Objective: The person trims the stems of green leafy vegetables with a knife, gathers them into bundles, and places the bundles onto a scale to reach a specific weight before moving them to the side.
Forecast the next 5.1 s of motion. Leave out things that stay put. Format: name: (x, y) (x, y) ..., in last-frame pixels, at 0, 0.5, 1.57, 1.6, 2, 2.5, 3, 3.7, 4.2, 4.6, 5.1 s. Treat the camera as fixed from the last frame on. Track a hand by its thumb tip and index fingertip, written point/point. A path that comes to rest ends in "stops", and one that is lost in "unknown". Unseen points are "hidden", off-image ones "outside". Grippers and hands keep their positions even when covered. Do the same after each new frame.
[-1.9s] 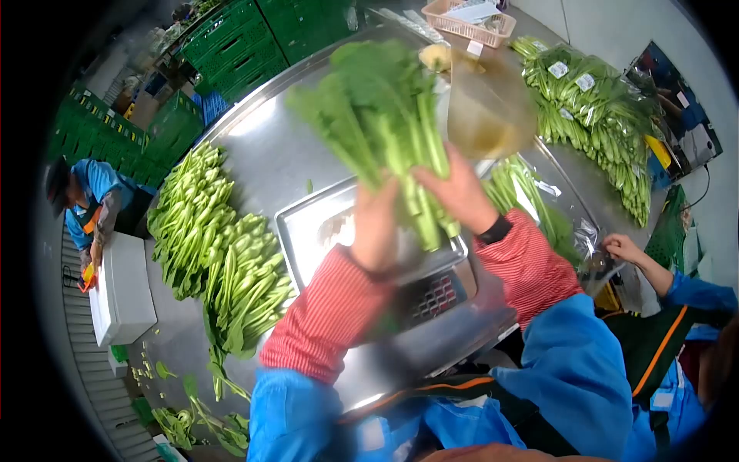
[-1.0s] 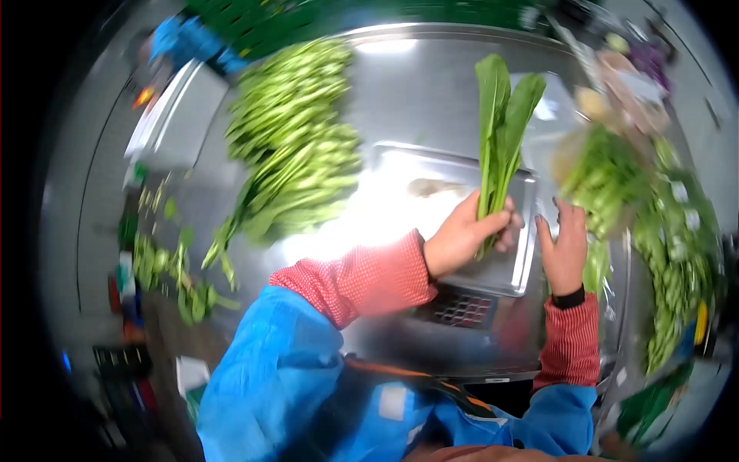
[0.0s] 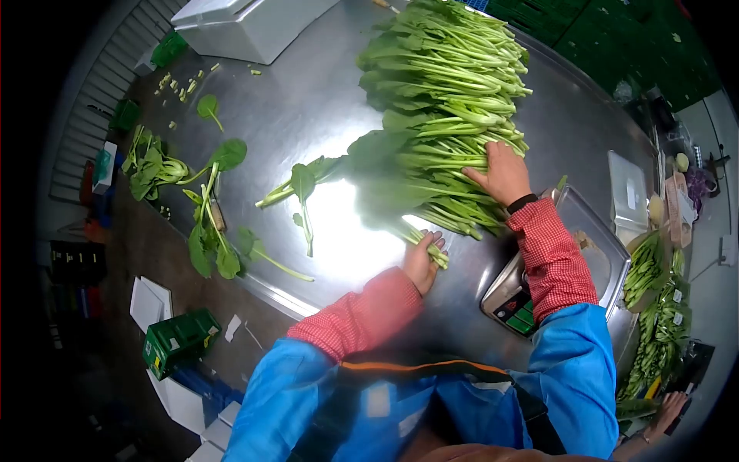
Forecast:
few leafy green stalks: (404, 229) (420, 222) hidden hidden hidden hidden hidden hidden hidden hidden hidden
bundle of leafy greens: (421, 185) (425, 183) (405, 206) (401, 208) (395, 216) stops
single leafy green stalk: hidden hidden hidden hidden (395, 239) (399, 233) (397, 260) (380, 261) (351, 241) (369, 237) (337, 249)
left hand: (429, 232)/(428, 230) (444, 208)/(450, 209) (408, 243)/(410, 235) (402, 251)/(403, 241) (349, 281)/(331, 266) (372, 302)/(371, 286) (389, 320)/(390, 305) (355, 308)/(361, 302) (333, 300)/(337, 292) (267, 264)/(285, 255) (321, 301)/(328, 285)
right hand: (465, 170)/(490, 153) (456, 175)/(486, 160) (457, 221)/(467, 214) (459, 225)/(468, 217) (402, 270)/(423, 267) (405, 274)/(418, 267) (397, 317)/(399, 300) (376, 315)/(380, 291) (353, 302)/(355, 282) (350, 288)/(348, 266) (336, 264)/(338, 243)

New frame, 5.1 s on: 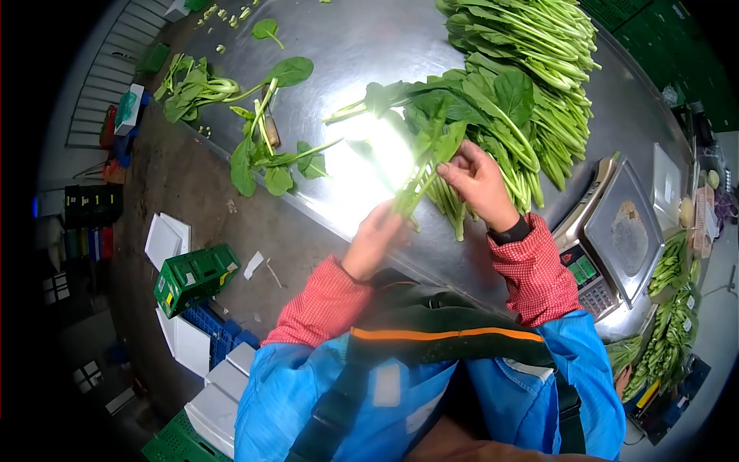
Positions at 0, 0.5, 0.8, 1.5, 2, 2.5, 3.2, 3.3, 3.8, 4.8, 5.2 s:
bundle of leafy greens: (485, 133) (485, 133) (485, 133) (485, 133) (478, 149) (478, 148) (472, 143) (462, 143) (447, 147) (638, 227) (637, 225)
single leafy green stalk: (430, 162) (389, 157) (389, 164) (360, 181) hidden hidden hidden hidden hidden hidden hidden
left hand: (400, 217)/(406, 203) (374, 222)/(384, 209) (374, 223)/(385, 210) (381, 213)/(379, 206) (438, 193)/(439, 186) (438, 183)/(440, 188) (441, 176)/(437, 184) (440, 176)/(439, 183) (431, 180)/(439, 178) (633, 231)/(628, 218) (613, 218)/(604, 193)
right hand: (439, 171)/(438, 153) (451, 122)/(453, 109) (440, 112)/(435, 119) (465, 195)/(481, 197) (527, 163)/(542, 156) (504, 196)/(525, 193) (494, 186)/(515, 191) (469, 192)/(492, 195) (441, 194)/(460, 185) (642, 252)/(646, 253) (651, 291)/(658, 292)

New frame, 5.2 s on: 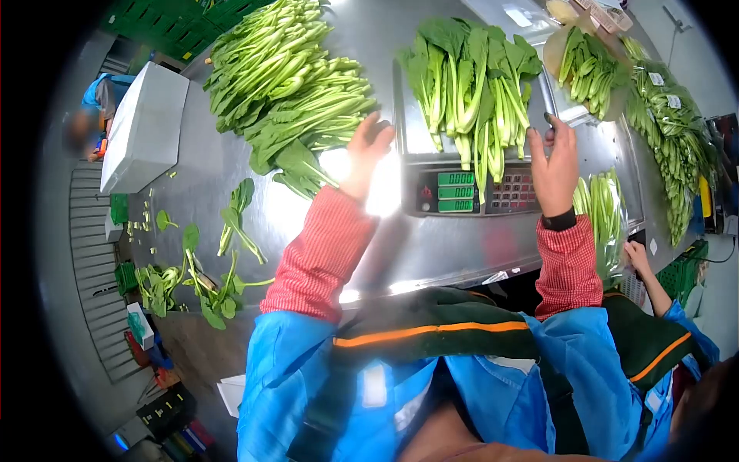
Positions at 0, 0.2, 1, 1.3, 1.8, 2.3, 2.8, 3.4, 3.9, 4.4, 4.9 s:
small bunch of leafy greens: (306, 173) (306, 173) (309, 204) (317, 191) (323, 191) (325, 193) (290, 225) (312, 197) (265, 215) (245, 264) (239, 287)
loose leafy sprig: (234, 214) (234, 214) (234, 214) (234, 214) (234, 214) (234, 214) (234, 214) (234, 214) (234, 214) (246, 201) (143, 236)
left hand: (391, 129)/(378, 117) (356, 179)/(354, 166) (363, 219)/(369, 213) (371, 209)/(371, 208) (361, 212)/(366, 198) (357, 204)/(363, 199) (303, 225)/(307, 220) (317, 218)/(331, 219) (286, 254)/(280, 242) (269, 299)/(262, 287) (265, 309)/(264, 301)
right hand: (530, 131)/(552, 118) (515, 176)/(529, 173) (426, 213)/(436, 207) (440, 144)/(444, 150) (383, 266)/(399, 258) (405, 230)/(418, 227) (358, 198)/(366, 185) (342, 230)/(347, 221) (289, 215)/(290, 212) (232, 234)/(222, 229) (142, 250)/(132, 233)

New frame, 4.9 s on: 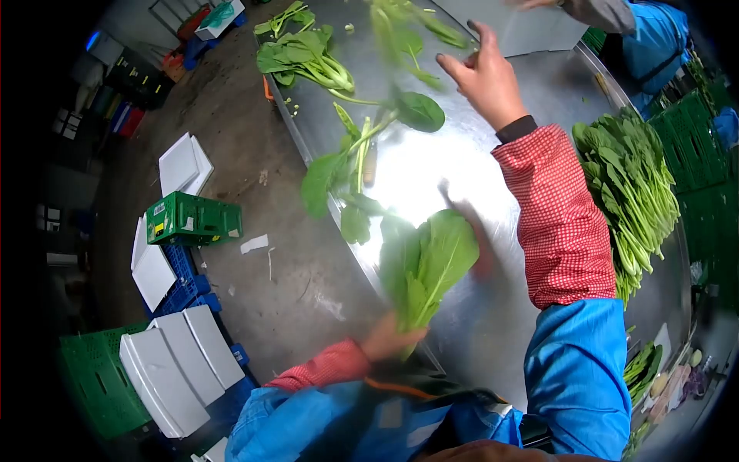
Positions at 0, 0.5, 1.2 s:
small bunch of leafy greens: (425, 271) (467, 257) (528, 293)
loose leafy sprig: (410, 29) (389, 25) (389, 25)
left hand: (424, 334)/(423, 317) (462, 298)/(465, 290) (531, 332)/(529, 321)
right hand: (443, 63)/(468, 35) (531, 305)/(546, 291) (570, 336)/(584, 333)

